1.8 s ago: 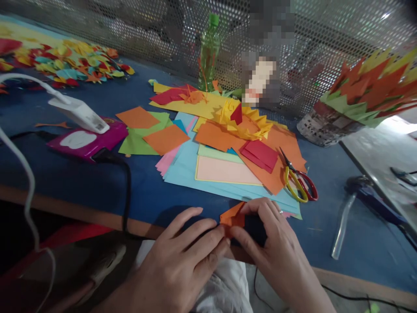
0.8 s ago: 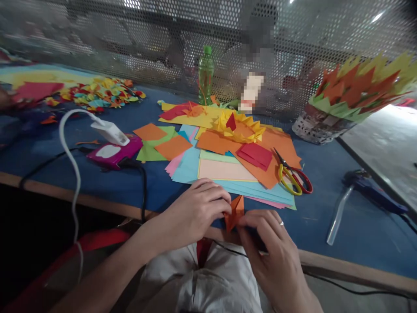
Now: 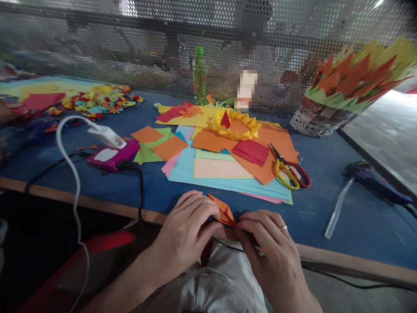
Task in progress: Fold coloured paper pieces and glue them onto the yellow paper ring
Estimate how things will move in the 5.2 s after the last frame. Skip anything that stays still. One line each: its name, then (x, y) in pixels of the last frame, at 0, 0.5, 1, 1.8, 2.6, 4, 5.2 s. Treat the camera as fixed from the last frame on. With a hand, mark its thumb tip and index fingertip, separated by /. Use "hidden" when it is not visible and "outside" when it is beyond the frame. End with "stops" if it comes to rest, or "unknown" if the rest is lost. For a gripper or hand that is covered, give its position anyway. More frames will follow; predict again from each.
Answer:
folded orange paper piece: (223, 212) (225, 211) (226, 212) (225, 209) (225, 208) (224, 207) (221, 204)
left hand: (217, 219)/(222, 224) (216, 221)/(234, 222) (225, 222)/(231, 227) (222, 214)/(228, 220) (222, 209)/(221, 217) (219, 209)/(216, 216) (208, 232)/(230, 217)
right hand: (243, 230)/(238, 230) (243, 229)/(240, 229) (240, 230)/(237, 230) (237, 221)/(234, 224) (237, 221)/(234, 223) (237, 219)/(240, 221) (238, 218)/(237, 213)

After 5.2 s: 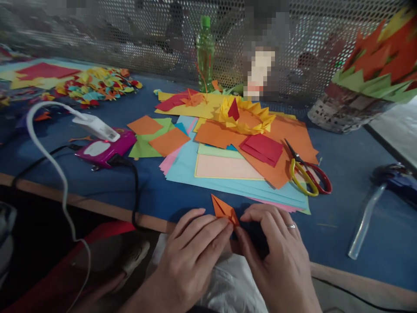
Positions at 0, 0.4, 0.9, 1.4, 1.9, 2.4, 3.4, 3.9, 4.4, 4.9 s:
folded orange paper piece: (225, 211) (226, 216) (225, 215) (224, 212) (224, 213) (226, 216) (281, 229) (271, 163) (259, 151) (251, 149)
left hand: (209, 245)/(236, 229) (211, 252)/(238, 235) (218, 252)/(240, 237) (232, 254)/(242, 235) (232, 252)/(242, 238) (179, 239)/(206, 229) (308, 242)/(305, 244) (289, 167)/(277, 163) (273, 152)/(263, 152) (256, 143)/(253, 149)
right hand: (245, 228)/(245, 224) (254, 220)/(232, 215) (239, 213)/(232, 213) (235, 211)/(233, 210) (236, 211)/(232, 209) (244, 212)/(232, 211) (310, 261)/(292, 246) (407, 188)/(414, 185) (389, 187)/(399, 184) unknown

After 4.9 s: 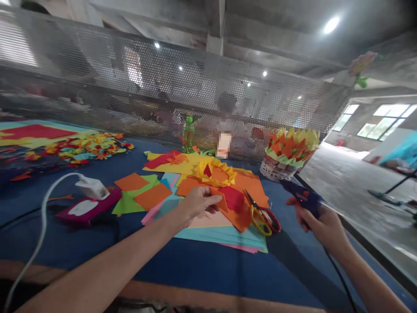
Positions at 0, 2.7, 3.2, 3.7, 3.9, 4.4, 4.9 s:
folded orange paper piece: (220, 200) (217, 199) (216, 199) (215, 197) (215, 197) (213, 195) (212, 192)
blue hot glue gun: hidden hidden (245, 217) (245, 218) (246, 219) (246, 220) (309, 199)
left hand: (223, 195)/(221, 200) (219, 199)/(218, 207) (218, 195)/(217, 203) (216, 192)/(215, 200) (215, 192)/(213, 200) (213, 189)/(212, 198) (216, 189)/(213, 195)

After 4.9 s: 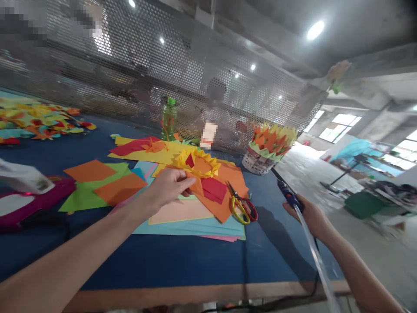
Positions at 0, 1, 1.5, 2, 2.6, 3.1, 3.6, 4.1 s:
folded orange paper piece: (195, 184) (170, 160) (154, 144) (160, 160) (179, 224) (178, 238) (177, 252) (177, 254)
blue hot glue gun: (287, 191) (296, 222) stops
yellow paper ring: (197, 164) (197, 164) (179, 166) (157, 229) (177, 238) (188, 228) (189, 222) (188, 222)
left hand: (199, 181)/(195, 188) (173, 153)/(171, 160) (151, 137)/(154, 145) (156, 152)/(163, 161) (181, 223)/(191, 224) unknown
right hand: (283, 207)/(288, 206) (226, 179)/(225, 169) (196, 177)/(198, 169) (197, 249)/(189, 250) (180, 272)/(177, 272) (186, 282)/(177, 280) (190, 274)/(177, 280) (189, 275)/(178, 280)

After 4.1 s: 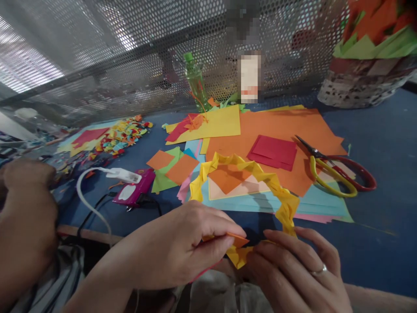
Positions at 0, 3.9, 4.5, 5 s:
folded orange paper piece: (239, 241) (240, 265) (240, 262) (246, 252)
yellow paper ring: (244, 207) (211, 294) (204, 271) (189, 270)
left hand: (235, 241)/(254, 244) (239, 283)/(249, 274) (153, 269)/(166, 242) (144, 306)/(162, 283)
right hand: (262, 264)/(249, 260) (237, 281)/(247, 258) (235, 267)/(236, 265) (238, 258)/(243, 273)

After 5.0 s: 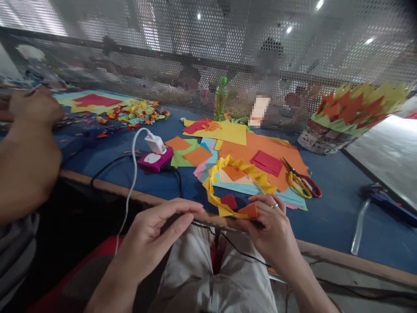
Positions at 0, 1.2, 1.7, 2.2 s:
folded orange paper piece: (248, 211) (248, 221) (267, 153) (252, 131)
yellow paper ring: (238, 189) (240, 195) (256, 146) (246, 135)
left hand: (194, 215)/(200, 211) (205, 196)/(221, 201) (232, 146)/(233, 147) unknown
right hand: (241, 216)/(245, 222) (278, 215)/(261, 211) (285, 163)/(277, 161) (262, 146)/(262, 141)

